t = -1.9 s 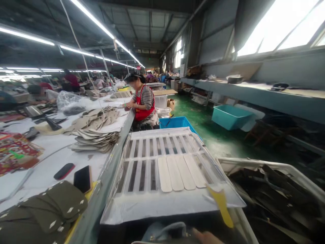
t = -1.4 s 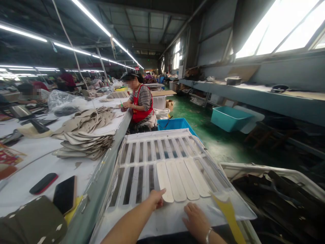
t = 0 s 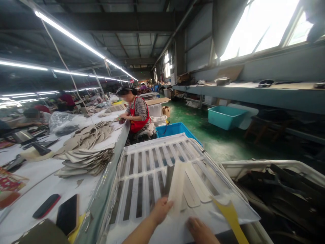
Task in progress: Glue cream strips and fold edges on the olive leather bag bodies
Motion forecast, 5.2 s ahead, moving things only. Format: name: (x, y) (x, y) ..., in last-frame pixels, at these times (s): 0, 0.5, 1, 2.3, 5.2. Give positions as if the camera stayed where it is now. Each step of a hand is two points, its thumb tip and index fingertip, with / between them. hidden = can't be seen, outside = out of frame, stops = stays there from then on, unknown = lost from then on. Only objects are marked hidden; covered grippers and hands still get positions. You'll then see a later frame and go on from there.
cream strip with olive pocket: (176, 185) (173, 164) outside outside outside
left hand: (171, 194)/(172, 192) (173, 203)/(171, 203) unknown
right hand: outside/(185, 223) (187, 190)/(184, 171) unknown

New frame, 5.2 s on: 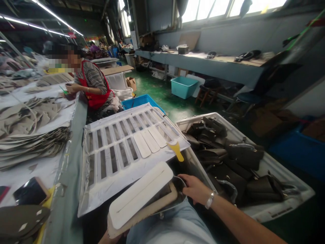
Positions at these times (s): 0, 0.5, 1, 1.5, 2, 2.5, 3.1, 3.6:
olive leather bag body: (150, 210) (149, 211) (138, 214) (128, 222) (133, 219) (140, 216) (138, 213) (141, 212)
cream strip with olive pocket: (142, 194) (137, 196) (135, 194) (124, 209) (129, 208) (137, 204) (135, 205) (140, 204)
left hand: (131, 209)/(130, 215) (120, 221)/(121, 228) (98, 226)/(107, 218) (98, 227)/(104, 224) (95, 235)/(104, 216) (101, 235)/(107, 213) (105, 233)/(111, 213) (97, 239)/(101, 208)
right hand: (184, 190)/(175, 179) (169, 183)/(160, 177) (159, 183)/(157, 171) (126, 211)/(108, 218) (143, 219)/(120, 208) (142, 225)/(121, 205) (141, 195)/(134, 190) (133, 223)/(121, 212)

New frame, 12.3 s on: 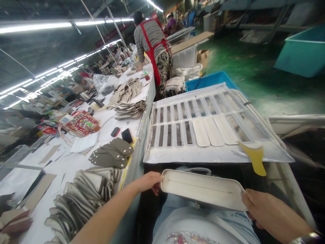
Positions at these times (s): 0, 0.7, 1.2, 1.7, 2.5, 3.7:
olive leather bag body: (201, 197) (202, 196) (201, 192) (192, 195) (194, 194) hidden
cream strip with olive pocket: (202, 188) (202, 188) (201, 187) (192, 188) (193, 189) hidden
left hand: (165, 176)/(161, 185) (163, 175)/(160, 184) (167, 176)/(159, 182) (228, 225)/(234, 202) (232, 226)/(233, 200) (160, 175)/(161, 169)

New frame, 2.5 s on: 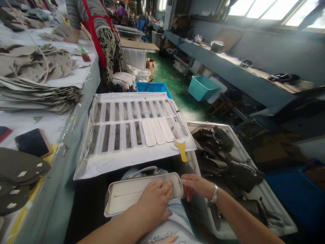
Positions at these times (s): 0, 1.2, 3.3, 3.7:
cream strip with olive pocket: (143, 192) hidden (149, 195) (147, 196)
left hand: (174, 214)/(174, 188) (102, 194)/(104, 183) (146, 187)/(157, 182) (133, 190)/(148, 181)

